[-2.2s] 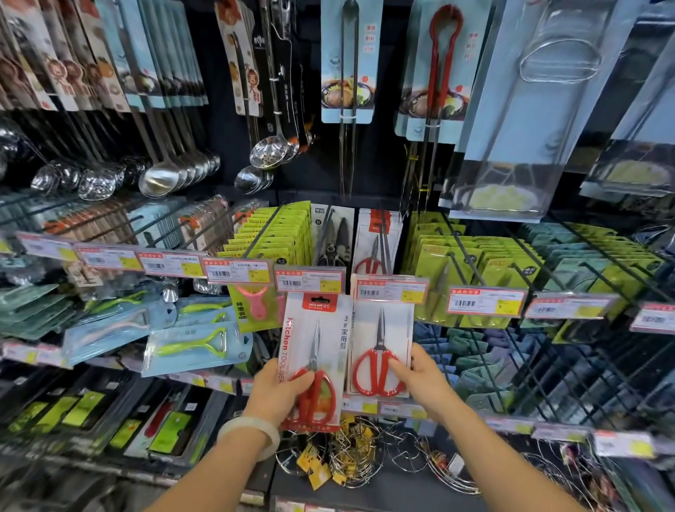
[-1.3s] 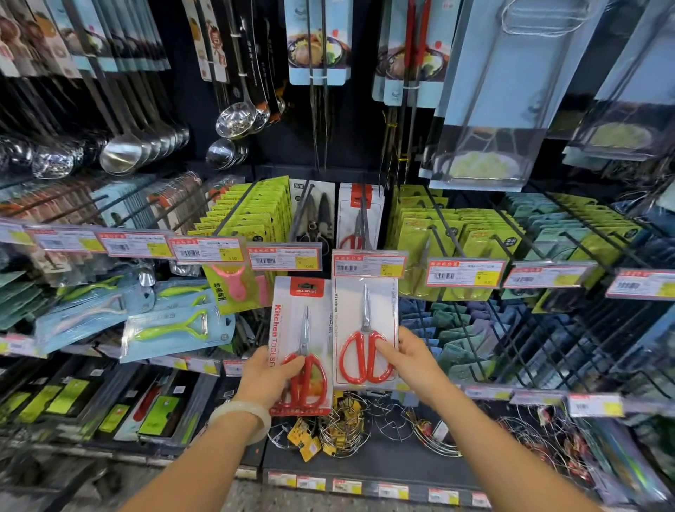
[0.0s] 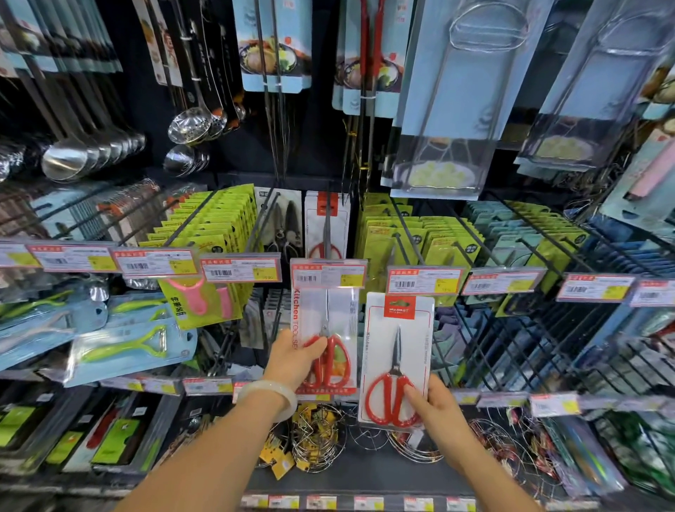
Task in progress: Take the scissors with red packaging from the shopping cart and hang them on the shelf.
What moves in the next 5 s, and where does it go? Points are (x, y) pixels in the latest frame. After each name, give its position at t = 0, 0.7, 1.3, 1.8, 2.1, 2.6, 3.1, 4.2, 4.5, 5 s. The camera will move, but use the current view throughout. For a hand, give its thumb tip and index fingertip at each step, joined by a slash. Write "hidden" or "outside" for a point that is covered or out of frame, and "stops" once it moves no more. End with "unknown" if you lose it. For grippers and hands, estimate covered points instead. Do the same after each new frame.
red scissors in Kitchen Tools pack: (325, 331) (323, 232) stops
red scissors on white card: (395, 361) (336, 354) (266, 349) (278, 351) (282, 348) (293, 344) (299, 343) (331, 332) (328, 331) (327, 274)
left hand: (325, 334)/(314, 335) (331, 370)/(329, 367) (257, 359)/(261, 358) (267, 351)/(270, 362) (270, 351)/(276, 354) (281, 348)/(290, 353) (290, 345)/(293, 356) (317, 354)/(311, 341) (316, 346)/(314, 330) (302, 366)/(270, 329)
right hand: (402, 386)/(399, 374) (345, 375)/(343, 365) (301, 400)/(298, 404) (310, 399)/(312, 402) (319, 393)/(314, 402) (325, 375)/(327, 382) (318, 381)/(307, 374) (342, 353)/(345, 345) (340, 348)/(342, 340) (318, 359)/(339, 335)

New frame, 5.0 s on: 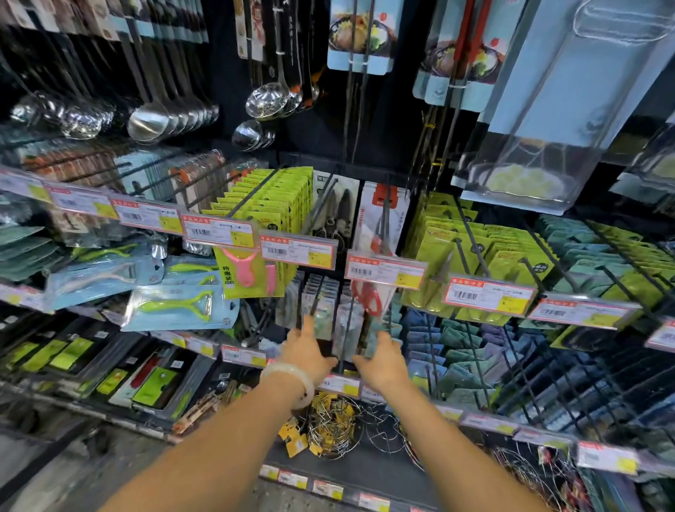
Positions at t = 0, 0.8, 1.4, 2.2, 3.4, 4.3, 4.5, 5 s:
red scissors on white card: hidden outside outside outside outside outside (115, 353) (234, 379)
red scissors on white card: hidden hidden outside outside outside (92, 338) (185, 364) (346, 364)
left hand: (335, 357)/(309, 314) outside outside outside outside outside (98, 378)/(104, 353) (224, 395)/(220, 381)
right hand: (352, 353)/(376, 333) outside outside outside outside (72, 354)/(107, 333) (174, 375)/(201, 358) (345, 365)/(355, 360)

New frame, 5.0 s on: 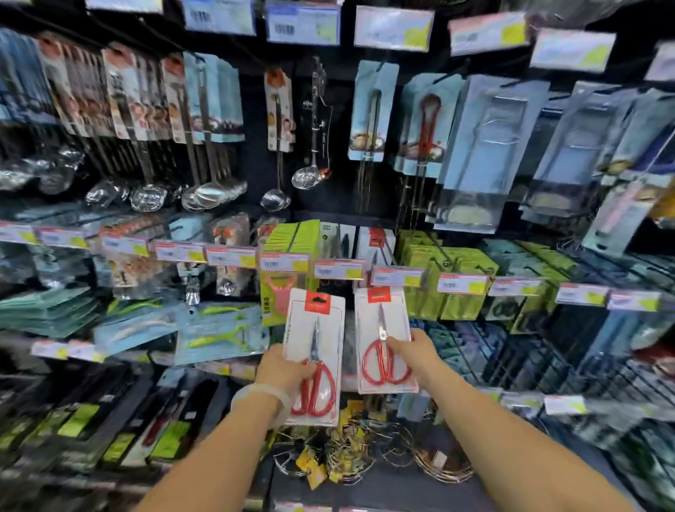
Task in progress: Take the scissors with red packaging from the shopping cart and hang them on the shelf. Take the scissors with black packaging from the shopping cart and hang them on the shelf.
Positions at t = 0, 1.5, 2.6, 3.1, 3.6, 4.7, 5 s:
red scissors on white card: (313, 357) (349, 340) (386, 313) (383, 316) (384, 314) hidden hidden
red scissors on white card: (384, 340) (389, 317) (389, 246) (389, 246) (389, 246) hidden hidden
left hand: (314, 363)/(304, 359) (351, 349)/(338, 337) (375, 310)/(374, 310) (372, 315)/(370, 321) (372, 317)/(351, 312) outside outside
right hand: (384, 340)/(388, 338) (401, 316)/(399, 324) (398, 308)/(398, 299) (394, 313)/(393, 304) (393, 312)/(400, 307) outside outside

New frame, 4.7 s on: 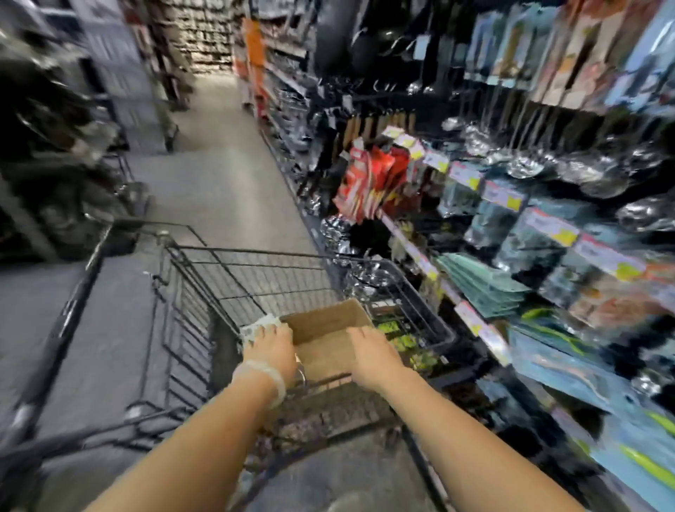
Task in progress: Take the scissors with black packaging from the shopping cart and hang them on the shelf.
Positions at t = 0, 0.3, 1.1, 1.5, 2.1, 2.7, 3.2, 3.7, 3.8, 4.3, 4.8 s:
black scissors on beige card: (262, 333) (262, 333) (264, 331) (258, 307) (246, 314) (314, 270) (535, 384) outside outside outside outside
black scissors on beige card: hidden hidden hidden hidden (276, 337) (358, 287) (603, 438) outside outside outside outside
left hand: (293, 357)/(287, 331) (249, 346)/(237, 331) (265, 366)/(256, 361) (267, 337)/(256, 344) (248, 349)/(233, 350) (313, 301)/(298, 294) (512, 411)/(485, 382) outside outside outside outside
right hand: (352, 361)/(351, 331) (297, 338)/(295, 319) (276, 348)/(276, 348) (269, 310)/(266, 310) (282, 352)/(285, 346) (362, 286)/(363, 285) (623, 448)/(631, 449) outside outside outside outside

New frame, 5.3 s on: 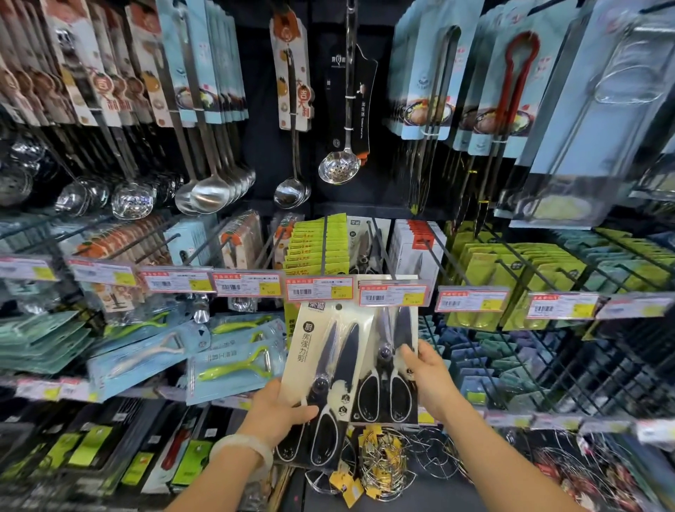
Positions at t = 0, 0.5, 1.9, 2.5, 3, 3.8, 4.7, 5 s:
black scissors on beige card: (322, 382) (334, 388) (382, 346) (365, 252) stops
black scissors on beige card: (386, 354) (385, 324) (370, 249) hidden hidden hidden hidden hidden
left hand: (315, 411)/(302, 386) (327, 417)/(309, 398) (358, 351)/(358, 358) (204, 407)/(184, 368) outside outside outside outside
right hand: (398, 347)/(397, 353) (395, 326)/(395, 337) (396, 339)/(397, 325) (234, 397)/(233, 363) outside outside outside outside

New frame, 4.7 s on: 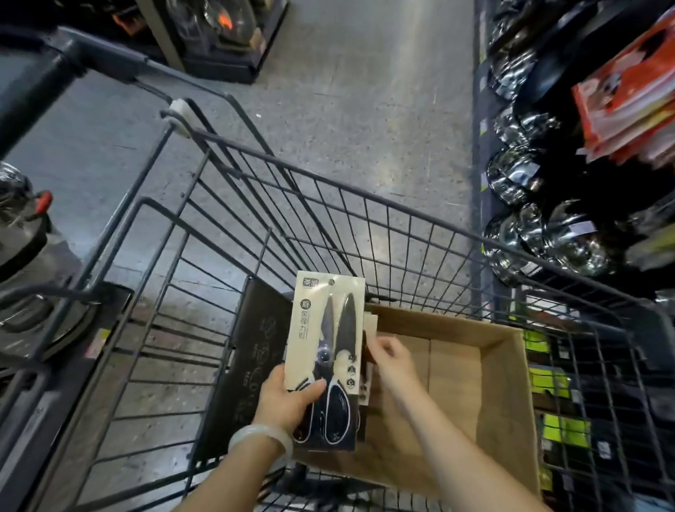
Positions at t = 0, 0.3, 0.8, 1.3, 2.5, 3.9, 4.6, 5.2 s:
black scissors on beige card: (326, 359) (309, 365) (340, 341) outside hidden hidden hidden hidden
black scissors on beige card: (368, 364) (356, 373) (412, 387) outside hidden hidden hidden hidden
left hand: (322, 387)/(308, 376) (308, 393)/(290, 383) (331, 385)/(310, 364) outside unknown
right hand: (365, 338)/(366, 341) (354, 378)/(362, 376) (424, 400)/(431, 379) outside unknown

